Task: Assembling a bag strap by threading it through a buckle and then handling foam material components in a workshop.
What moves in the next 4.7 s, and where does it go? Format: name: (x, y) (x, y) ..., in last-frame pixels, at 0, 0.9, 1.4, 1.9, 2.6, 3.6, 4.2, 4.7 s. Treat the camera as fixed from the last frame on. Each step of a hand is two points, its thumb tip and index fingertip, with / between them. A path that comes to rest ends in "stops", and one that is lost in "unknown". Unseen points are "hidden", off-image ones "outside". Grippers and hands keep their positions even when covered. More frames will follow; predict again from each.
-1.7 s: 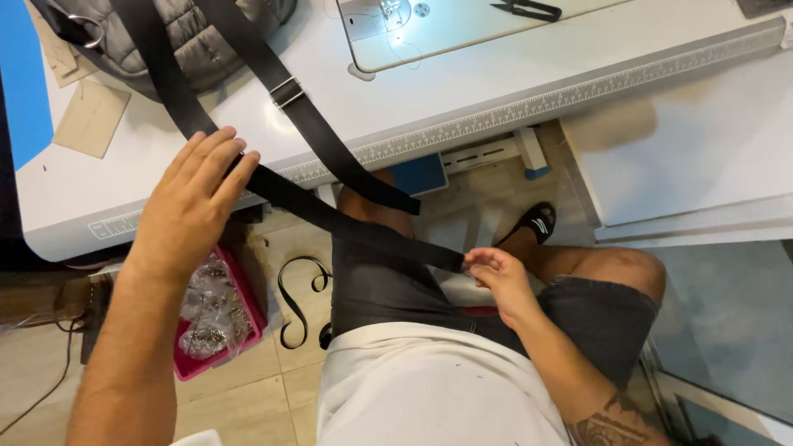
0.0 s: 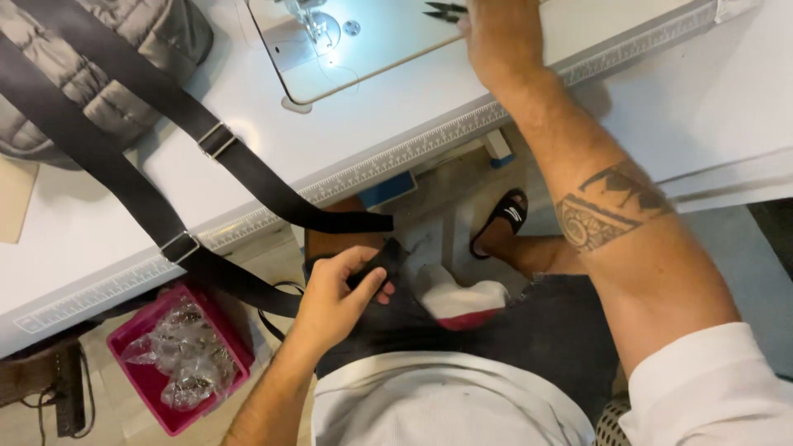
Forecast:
black thread snips: (449, 12) (433, 248) (468, 233) (443, 264) (520, 220) (540, 262) (510, 261) (506, 256)
black webbing strap with slider buckle: (181, 248) (272, 207) (230, 227) (180, 246) (158, 257) (188, 257) stops
black webbing strap with slider buckle: (218, 140) (218, 140) (218, 140) (218, 140) (218, 140) (261, 134) (258, 137) (253, 139)
left hand: (383, 270)/(388, 271) (400, 269)/(402, 266) (385, 273)/(387, 272) (381, 299)/(377, 287) (321, 278)/(319, 277) (485, 299)/(479, 262) (470, 244)/(471, 241) (472, 250)/(471, 243)
right hand: (460, 23)/(470, 4) (430, 255)/(422, 264) (483, 216)/(451, 233) (418, 295)/(408, 228) (512, 212)/(509, 213) (487, 268)/(492, 264) (510, 264)/(490, 268) (504, 260)/(485, 265)

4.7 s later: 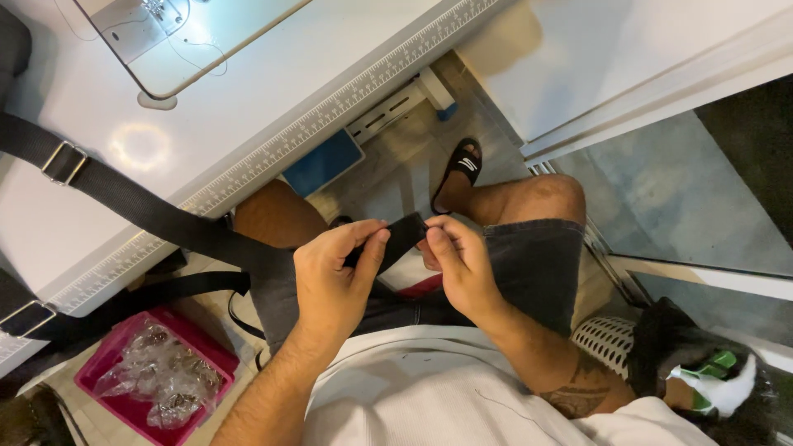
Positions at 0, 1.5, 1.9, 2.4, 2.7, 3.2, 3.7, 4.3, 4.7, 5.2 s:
black thread snips: (428, 228) (425, 228) (430, 228) (434, 223) (429, 227) (423, 226) (433, 229) (449, 218) (429, 229) (452, 191)
left hand: (386, 230)/(384, 223) (379, 238)/(378, 233) (387, 242)/(387, 239) (378, 238)/(378, 235) (387, 242)/(387, 239) (380, 238)/(380, 238) (384, 245)/(386, 243) (369, 241)/(370, 239) (382, 244)/(384, 243) (360, 238)/(362, 232)
right hand: (433, 229)/(416, 237) (424, 233)/(418, 237) (422, 230)/(418, 239) (438, 221)/(429, 232) (418, 230)/(414, 235) (423, 232)/(418, 233) (421, 222)/(425, 242) (434, 209)/(435, 217) (412, 233)/(423, 220) (460, 189)/(448, 207)

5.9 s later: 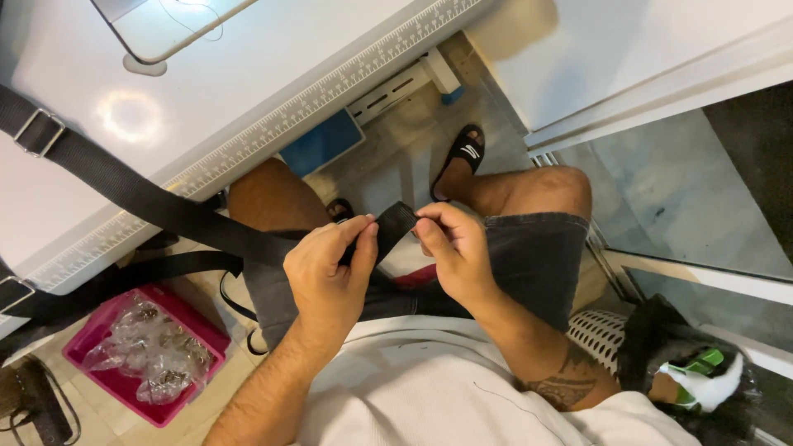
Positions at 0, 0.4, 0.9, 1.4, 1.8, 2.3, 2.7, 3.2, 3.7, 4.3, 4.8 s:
black thread snips: (424, 219) (473, 173) outside outside stops
black webbing strap with slider buckle: (40, 133) (23, 134) outside (36, 148) (37, 264) outside (32, 256) (89, 328) (82, 290) (86, 305) (14, 378)
left hand: (374, 222)/(375, 218) (375, 220)/(373, 216) (190, 254)/(167, 243) outside outside outside outside (3, 156)/outside (64, 168)/outside (75, 200)/outside outside
right hand: (422, 214)/(416, 225) (449, 174)/(470, 159) outside (144, 221)/(72, 153) (244, 304)/(214, 235) (355, 351)/(322, 273) (440, 145)/(417, 132) (211, 125)/(227, 10) (141, 147)/(174, 186) (78, 163)/(100, 188) outside

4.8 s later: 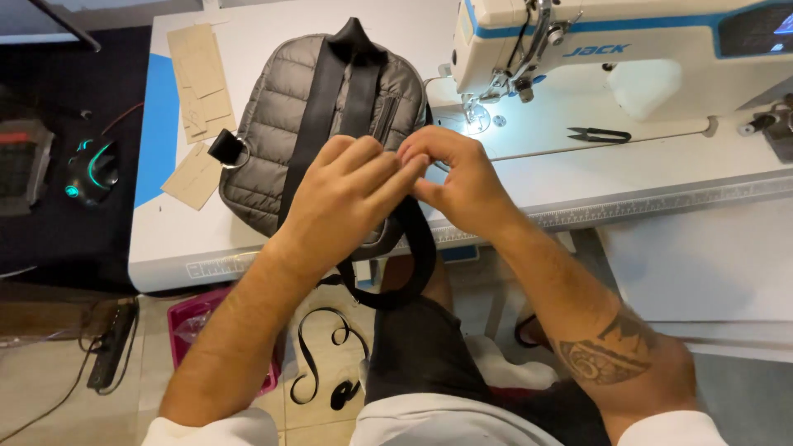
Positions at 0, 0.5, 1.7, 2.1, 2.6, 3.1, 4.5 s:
gray quilted backpack: (325, 139) (322, 160) (302, 177) (301, 183) (287, 181) (299, 171) (310, 185)
black webbing strap with slider buckle: (378, 299) (357, 291) (264, 245) (271, 218) (222, 300) (241, 296) (282, 284)
left hand: (411, 173)/(420, 164) (343, 283)/(339, 275) (271, 235)/(238, 187) (271, 261)/(242, 217) (207, 281)/(251, 251) (230, 279)/(266, 251) (280, 284)/(291, 265)
right hand: (402, 172)/(400, 166) (382, 163)/(384, 153) (217, 214)/(239, 217) (256, 149)/(272, 154) (242, 262)/(255, 260) (246, 245)/(262, 244) (288, 270)/(308, 285)

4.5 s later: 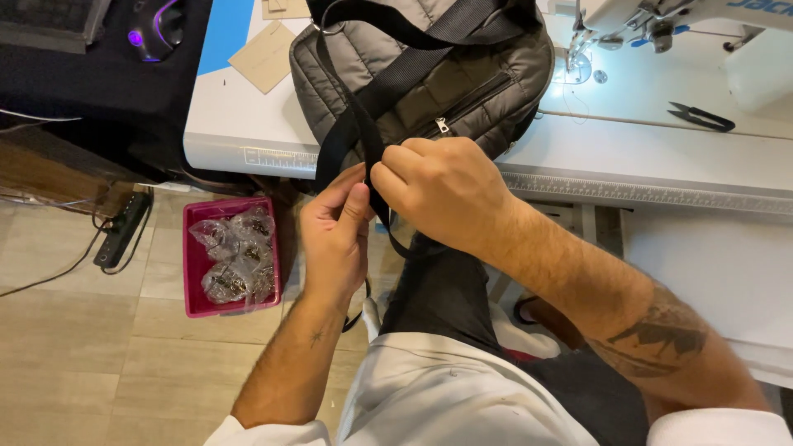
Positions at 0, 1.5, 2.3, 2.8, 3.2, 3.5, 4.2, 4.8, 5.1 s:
gray quilted backpack: (421, 74) (421, 74) (427, 70) (404, 23) (404, 23) (404, 23) (404, 23) (404, 23) (396, 15)
black webbing strap with slider buckle: (341, 136) (341, 136) (358, 159) (400, 134) (358, 135) (265, 67) (273, 125) (234, 85) outside
black webbing strap with slider buckle: (374, 180) (432, 204) (462, 184) (528, 18) stops
left hand: (362, 183)/(374, 168) (414, 203)/(405, 181) (376, 162)/(349, 120) (383, 93)/(361, 55) outside outside (413, 191)/(412, 146) (239, 91)/(228, 43) (273, 48)/(260, 22)
right hand: (385, 167)/(402, 188) (446, 209)/(443, 220) (483, 195)/(480, 187) (572, 73)/(566, 68) (386, 249)/(377, 240) (401, 252)/(386, 243) (440, 218)/(433, 180) (357, 104)/(348, 52) (340, 81)/(326, 42)

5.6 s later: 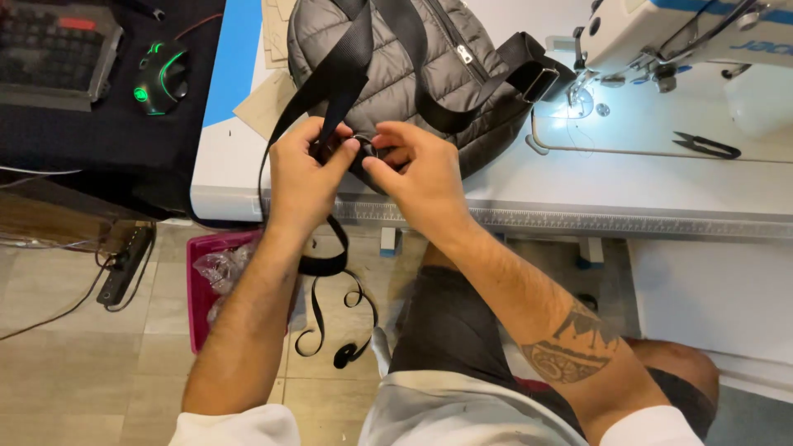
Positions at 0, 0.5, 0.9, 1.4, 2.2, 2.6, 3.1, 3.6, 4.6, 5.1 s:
gray quilted backpack: (409, 87) (409, 85) (408, 84) (407, 88) (381, 122) stops
black webbing strap with slider buckle: (275, 142) (294, 113) (292, 160) (318, 157) (308, 264) (309, 262) (291, 208) (305, 206) (316, 192) (320, 193)
left hand: (351, 140)/(349, 133) (281, 133)/(318, 140) (319, 161)/(321, 141) (351, 152)/(354, 132) (296, 242)/(297, 246) (335, 266)/(282, 241) (290, 227)/(286, 180) (317, 226)/(295, 189) (316, 222)/(331, 204) (324, 211)/(335, 190)
right hand: (368, 162)/(377, 127) (363, 137)/(363, 120) (363, 128)/(358, 120) (377, 140)/(373, 114) (428, 38)/(430, 34) (393, 68)/(400, 65) (314, 186)/(334, 195) (319, 184)/(339, 201) (319, 193)/(341, 217) (312, 207)/(332, 228)

